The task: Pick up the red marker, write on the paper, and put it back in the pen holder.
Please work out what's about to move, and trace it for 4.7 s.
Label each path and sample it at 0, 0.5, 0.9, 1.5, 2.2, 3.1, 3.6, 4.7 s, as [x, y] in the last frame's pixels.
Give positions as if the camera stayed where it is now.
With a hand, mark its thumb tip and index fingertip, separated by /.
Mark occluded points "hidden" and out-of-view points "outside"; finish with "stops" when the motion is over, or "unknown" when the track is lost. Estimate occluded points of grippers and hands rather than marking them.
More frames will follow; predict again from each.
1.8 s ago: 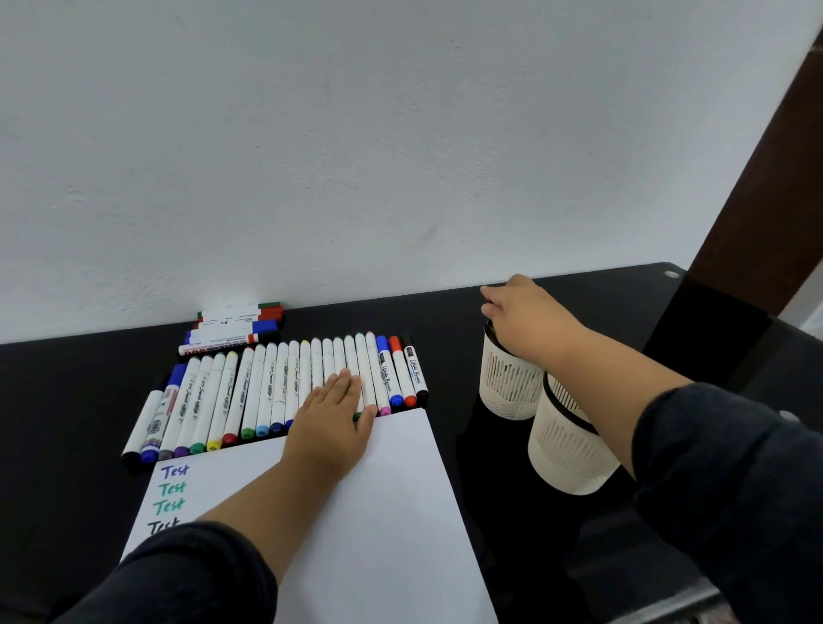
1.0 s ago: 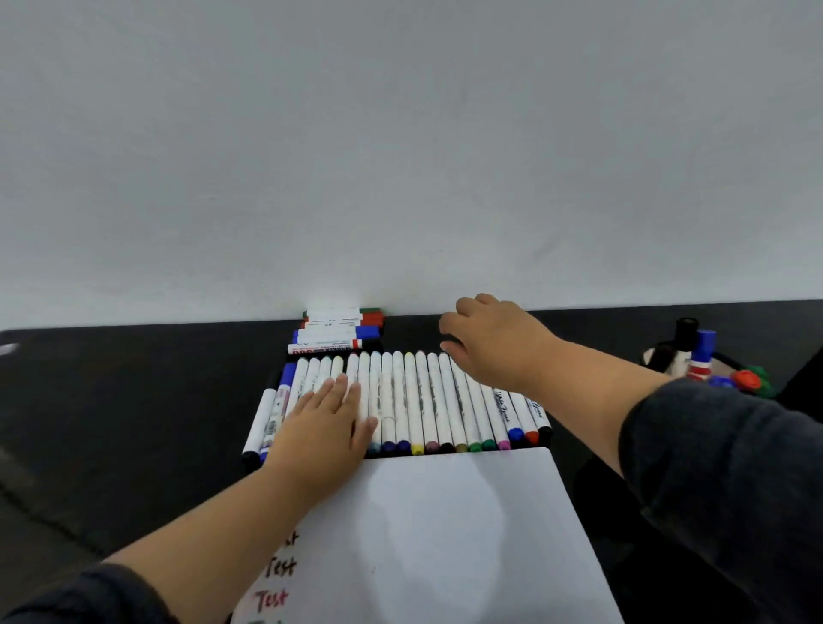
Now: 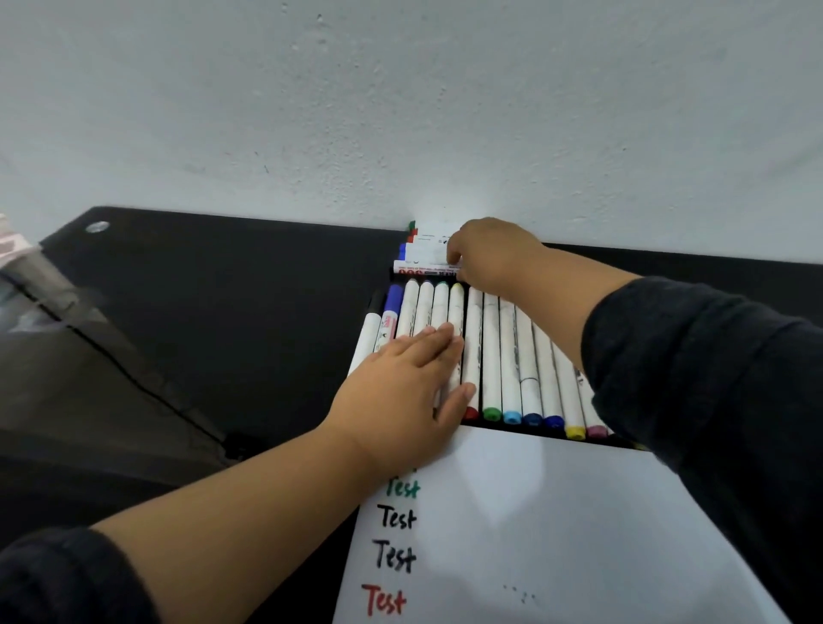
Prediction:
white marker with red lettering: [430, 269] [435, 257] [501, 283] [582, 522] outside outside outside outside
black marker cap: [511, 297] [526, 324] [544, 354] [487, 611] outside outside outside outside
left hand: [477, 368]/[474, 305] [473, 369]/[469, 311] [516, 382]/[493, 332] outside outside outside outside outside
right hand: [469, 262]/[456, 259] [468, 258]/[463, 240] [491, 285]/[505, 295] [523, 497]/[546, 569] outside outside outside outside

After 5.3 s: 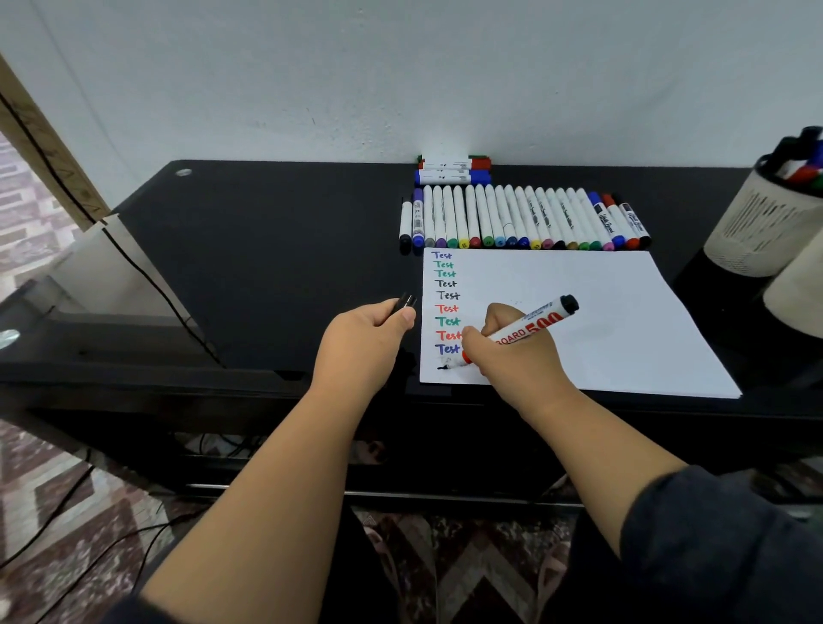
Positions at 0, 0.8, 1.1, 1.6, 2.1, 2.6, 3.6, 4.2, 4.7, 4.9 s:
white marker with red lettering: [512, 332] [523, 330] [527, 331] [527, 329] [575, 302] [545, 306] [552, 282] [631, 212] outside outside
black marker cap: [403, 304] [402, 306] [402, 307] [406, 308] [442, 326] [459, 339] [475, 312] [578, 230] outside outside
left hand: [402, 300]/[409, 301] [405, 304]/[407, 302] [405, 305]/[405, 302] [408, 307]/[408, 305] [445, 329]/[444, 308] [468, 344]/[473, 316] [482, 311]/[490, 290] [593, 222]/[579, 213] [642, 213]/[610, 200] [624, 231]/[596, 204]
right hand: [465, 326]/[487, 339] [475, 332]/[499, 340] [480, 331]/[504, 338] [482, 330]/[506, 336] [512, 290]/[554, 309] [484, 282]/[511, 316] [521, 264]/[514, 283] [629, 214]/[624, 177] [806, 140]/[798, 123] outside

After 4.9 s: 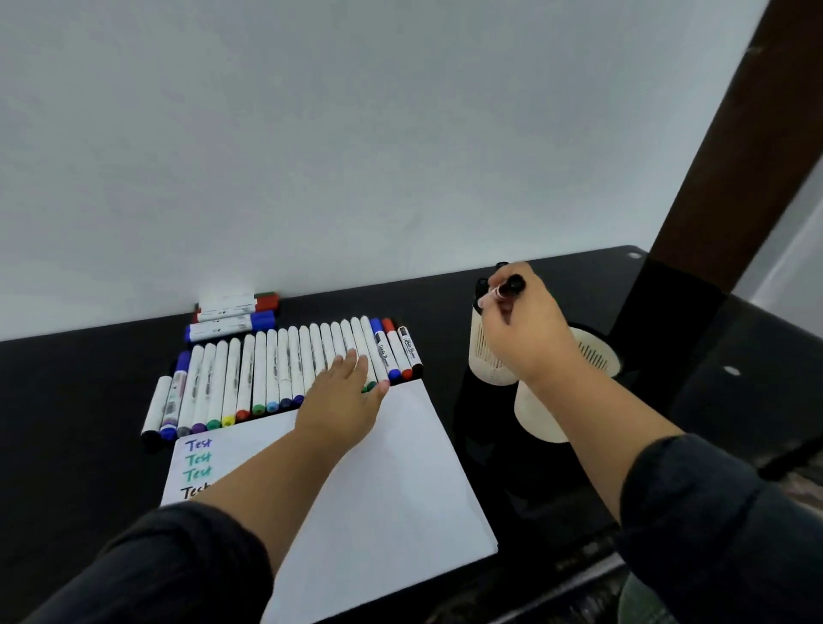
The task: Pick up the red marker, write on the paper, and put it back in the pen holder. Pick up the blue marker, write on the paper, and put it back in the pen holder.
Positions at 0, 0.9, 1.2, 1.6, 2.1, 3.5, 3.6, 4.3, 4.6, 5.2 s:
white marker with red lettering: [495, 295] [484, 290] [484, 292] [480, 294] stops
black marker cap: [513, 284] [485, 281] stops
white marker with blue end: [228, 327] [228, 327] [228, 327] [228, 327] [228, 327] [213, 328] [213, 324] [251, 344] [255, 385] [255, 460]
blue marker cap: [264, 320] [264, 320] [264, 320] [264, 320] [264, 320] hidden hidden [282, 385] [232, 440] [220, 518]
left hand: [384, 375]/[362, 346] [377, 385]/[359, 350] [378, 385]/[359, 351] [380, 381]/[360, 346] [287, 390]/[270, 353] [237, 399]/[221, 357] [236, 400]/[220, 358] [236, 395]/[224, 361] [220, 455]/[248, 459] [216, 527]/[222, 501]
right hand: [488, 294]/[488, 284] [478, 286]/[484, 275] [482, 289]/[491, 305] [468, 290]/[472, 281] [346, 313]/[331, 292] [241, 315]/[234, 314] [241, 311]/[232, 307] [241, 356]/[250, 351] [245, 396]/[241, 406] [232, 469]/[229, 493]

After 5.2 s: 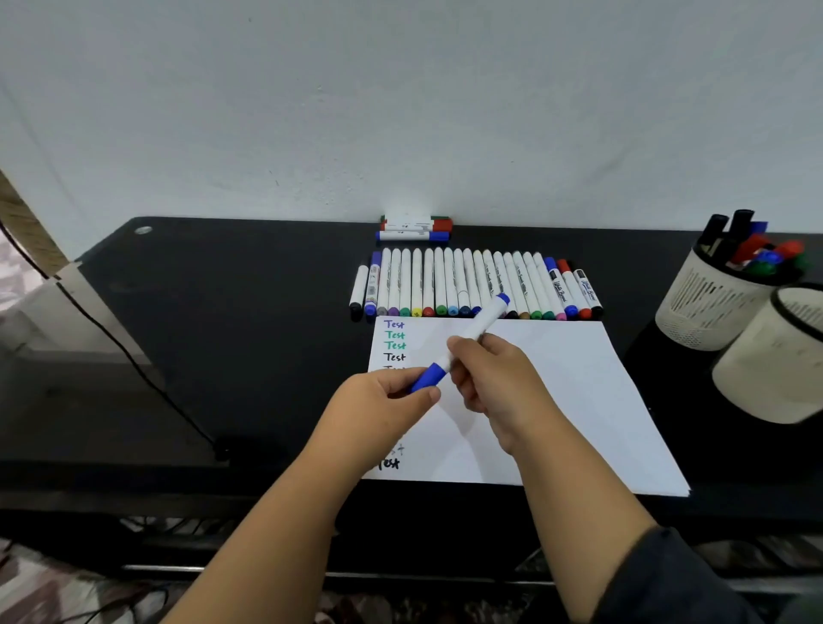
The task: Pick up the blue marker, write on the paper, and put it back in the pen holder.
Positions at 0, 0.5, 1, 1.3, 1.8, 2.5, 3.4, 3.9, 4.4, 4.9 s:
white marker with blue end: [467, 338] [482, 338] [477, 335] [463, 334] [486, 318] [462, 290] [454, 300] [457, 299] [461, 298] [470, 291]
blue marker cap: [428, 378] [445, 383] [438, 381] [431, 377] [395, 370] [369, 320] [375, 327] [377, 328] stops
left hand: [436, 380]/[434, 364] [454, 385]/[454, 395] [446, 379]/[448, 406] [438, 383]/[445, 412] [405, 371]/[408, 391] [372, 314]/[368, 301] [379, 322]/[375, 312] [382, 324]/[377, 312] stops
right hand: [449, 340]/[447, 357] [454, 335]/[464, 351] [452, 335]/[462, 350] [440, 337]/[452, 350] [463, 312]/[460, 319] [439, 292]/[452, 297] [432, 303]/[449, 307] [438, 303]/[452, 307] [445, 303]/[457, 306] [450, 297]/[464, 301]

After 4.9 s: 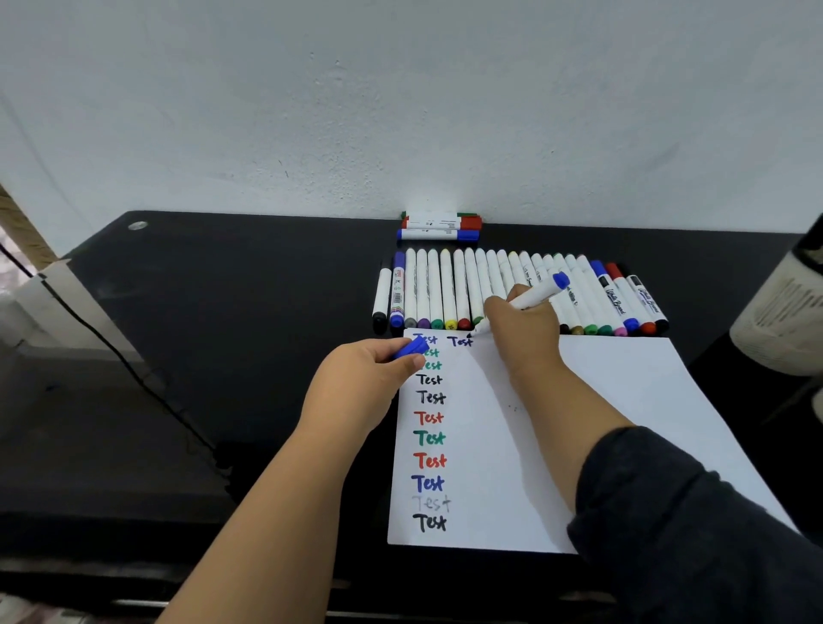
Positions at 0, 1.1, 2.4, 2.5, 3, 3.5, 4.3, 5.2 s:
white marker with blue end: [522, 302] [528, 323] [581, 320] [615, 308] outside outside outside outside
blue marker cap: [411, 349] [458, 364] [532, 346] [560, 336] outside outside outside outside
left hand: [420, 346]/[410, 326] [471, 366]/[469, 343] [545, 345]/[547, 349] [576, 332]/[578, 337] [694, 300]/[651, 270] [623, 351]/[588, 300] [619, 351]/[589, 300] [576, 325]/[545, 284]
right hand: [493, 308]/[514, 314] [499, 296]/[494, 319] [562, 335]/[547, 294] [593, 364]/[584, 320] outside outside outside [734, 219]/[730, 223]

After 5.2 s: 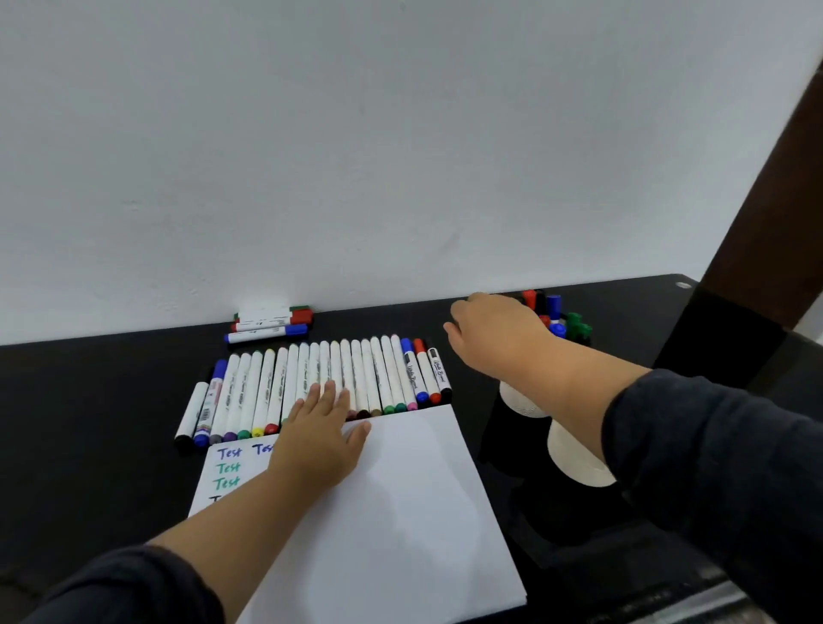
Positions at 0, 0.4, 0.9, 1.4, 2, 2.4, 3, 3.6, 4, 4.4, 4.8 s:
white marker with blue end: [264, 333] [264, 333] [264, 333] [254, 338] [261, 332] [278, 366] [233, 458] [274, 515] [276, 512] [256, 512] [304, 478]
blue marker cap: [296, 329] [296, 329] [296, 329] [298, 348] [303, 376] [306, 401] [200, 523] [231, 571] [236, 566] [216, 568] [187, 563]
left hand: [366, 412]/[345, 375] [272, 403]/[257, 364] [248, 415]/[236, 372] [245, 416]/[236, 371] [244, 416]/[235, 374] [251, 417]/[244, 381] [211, 538]/[219, 553] [237, 581]/[247, 553] [234, 572]/[233, 607] [210, 574]/outside [181, 571]/[184, 531]
right hand: [445, 316]/[454, 314] [338, 323]/[349, 323] [281, 327]/[286, 317] [275, 332]/[265, 327] [276, 332]/[263, 320] [263, 372]/[267, 356] [218, 459]/[216, 468] [240, 493]/[244, 522] [258, 492]/[257, 525] [238, 493]/[229, 526] [286, 467]/[263, 502]

